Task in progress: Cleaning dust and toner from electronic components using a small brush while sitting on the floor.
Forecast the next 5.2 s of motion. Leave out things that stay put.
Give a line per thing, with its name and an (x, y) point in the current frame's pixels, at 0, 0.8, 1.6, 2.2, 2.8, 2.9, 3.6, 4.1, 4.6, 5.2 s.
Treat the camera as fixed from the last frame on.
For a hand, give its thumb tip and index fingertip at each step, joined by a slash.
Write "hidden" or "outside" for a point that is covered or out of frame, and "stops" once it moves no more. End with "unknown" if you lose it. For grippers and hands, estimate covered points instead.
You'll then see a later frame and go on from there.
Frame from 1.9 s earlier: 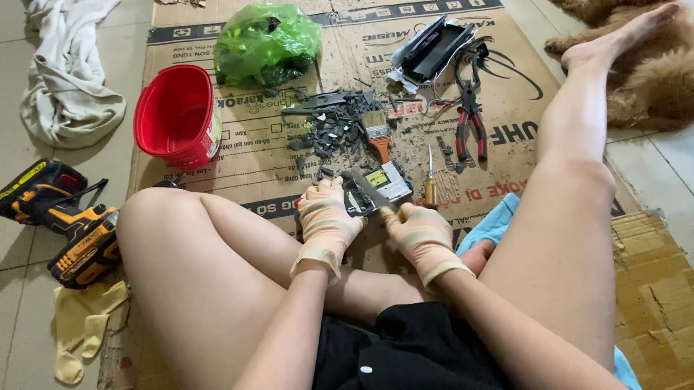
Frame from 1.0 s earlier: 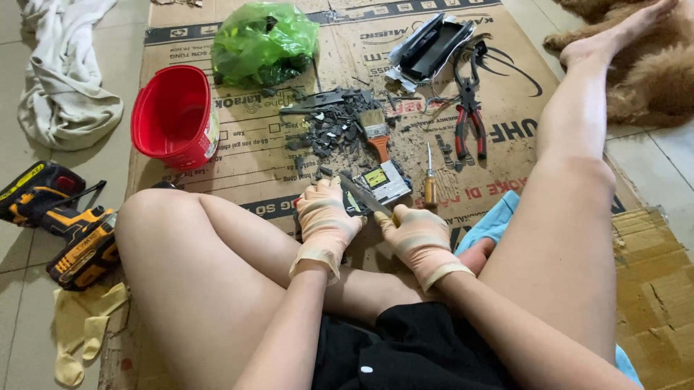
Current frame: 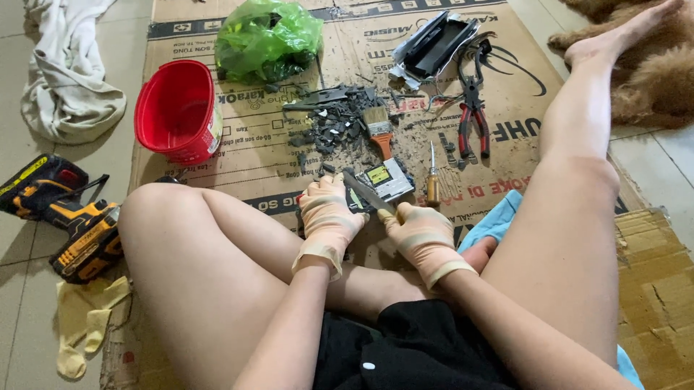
yellow utility knife: (385, 210) (388, 208) (399, 201) (398, 202) (398, 201) (398, 200) (394, 204) (388, 208) (387, 209) (395, 203)
right hand: (387, 218)/(397, 227) (390, 216)/(401, 225) (398, 210)/(406, 220) (395, 208)/(405, 222) (398, 210)/(406, 222) (399, 211)/(407, 222) (395, 213)/(403, 221) (387, 216)/(400, 226) (389, 218)/(400, 227) (390, 210)/(406, 223)

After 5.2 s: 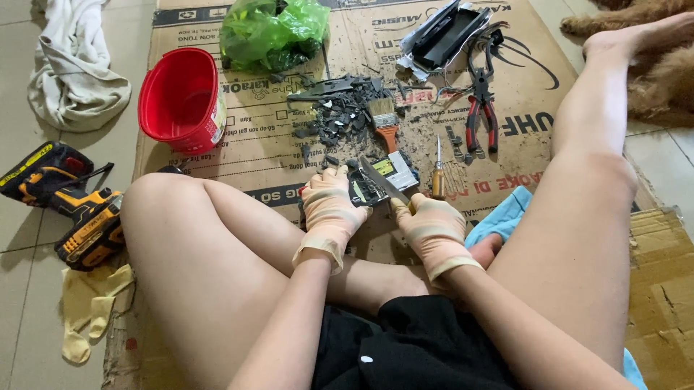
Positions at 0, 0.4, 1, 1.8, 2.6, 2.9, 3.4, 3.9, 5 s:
yellow utility knife: (400, 197) (414, 184) (402, 191) stops
left hand: (368, 208)/(343, 168) (366, 210)/(340, 169) (370, 210)/(341, 174) (366, 213)/(339, 173) (360, 215)/(331, 177) stops
right hand: (395, 204)/(411, 218) (411, 190)/(413, 196) (407, 194)/(404, 198) (402, 199)/(401, 208) (402, 195)/(403, 207) (402, 197)/(404, 208) (401, 197)/(402, 208) (399, 194)/(404, 210) (397, 193)/(402, 210)

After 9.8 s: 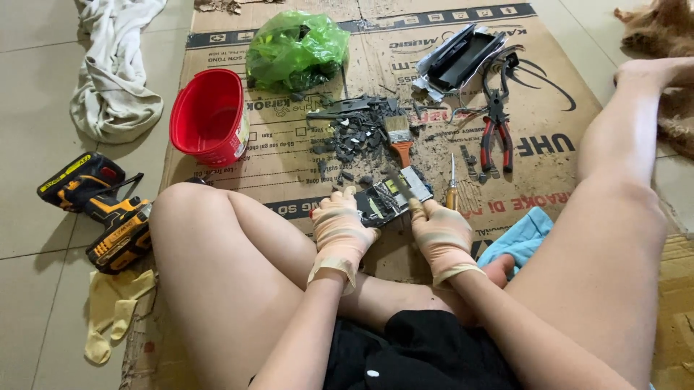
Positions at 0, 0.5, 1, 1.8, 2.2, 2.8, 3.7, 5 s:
yellow utility knife: (414, 203) (398, 214) (410, 207) (401, 214) (405, 210) (400, 216) (417, 206) (421, 198)
right hand: (416, 206)/(419, 215) (407, 222)/(407, 221) (418, 215)/(418, 218) (404, 220)/(406, 220) (409, 214)/(410, 221) (403, 219)/(407, 224) (420, 209)/(426, 218) (413, 196)/(416, 202)

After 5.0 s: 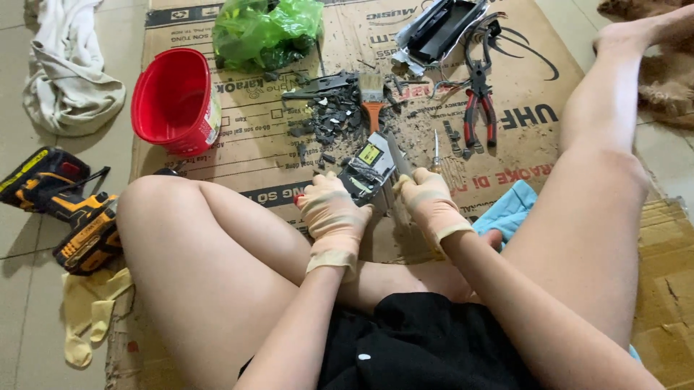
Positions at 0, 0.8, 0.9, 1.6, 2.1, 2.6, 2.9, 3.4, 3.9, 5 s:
yellow utility knife: (407, 180) (415, 174) (418, 173) (392, 178) (384, 178) (383, 177) (378, 178) (377, 173) (374, 180) (372, 181)
black electronic device with silver plate and yellow label: (359, 180) (368, 190) (373, 191) (351, 186) (350, 191) stops
left hand: (370, 207)/(332, 182) (367, 176)/(343, 189) (375, 178)/(348, 193) (348, 174)/(332, 200) (366, 207)/(337, 218) (366, 206)/(340, 219) (363, 203)/(336, 218) (364, 203)/(339, 215) (362, 206)/(340, 219) (358, 209)/(337, 218)
right hand: (398, 178)/(402, 184) (421, 184)/(412, 197) (424, 184)/(415, 195) (393, 182)/(389, 194) (387, 178)/(392, 188) (381, 174)/(394, 190) (375, 175)/(387, 189) (378, 175)/(385, 185) (374, 181)/(382, 187) (371, 183)/(379, 184)

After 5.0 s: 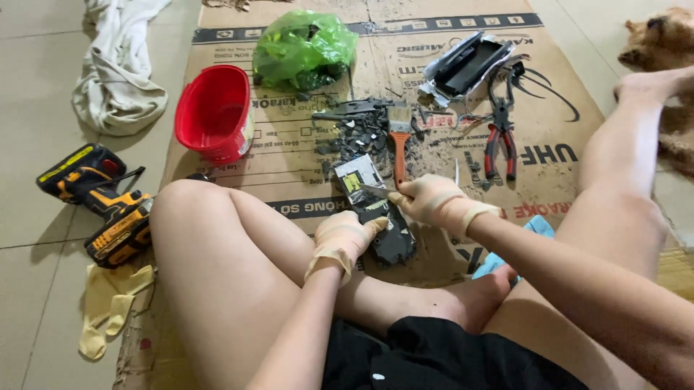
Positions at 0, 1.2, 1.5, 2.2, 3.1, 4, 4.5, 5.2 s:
yellow utility knife: (396, 197) (393, 193) (396, 188) (396, 181) (404, 182) (394, 169) (411, 147) (470, 218)
left hand: (382, 223)/(358, 231) (382, 224)/(358, 230) (386, 225)/(358, 233) (385, 225)/(359, 233) (385, 225)/(358, 232) (384, 224)/(358, 232) (385, 225)/(360, 235) (399, 203)/(340, 198)
right hand: (395, 199)/(401, 200) (391, 196)/(399, 197) (400, 193)/(399, 191) (400, 182)/(402, 185) (405, 182)/(416, 188) (395, 172)/(399, 173) (408, 149)/(413, 161) (467, 181)/(461, 194)

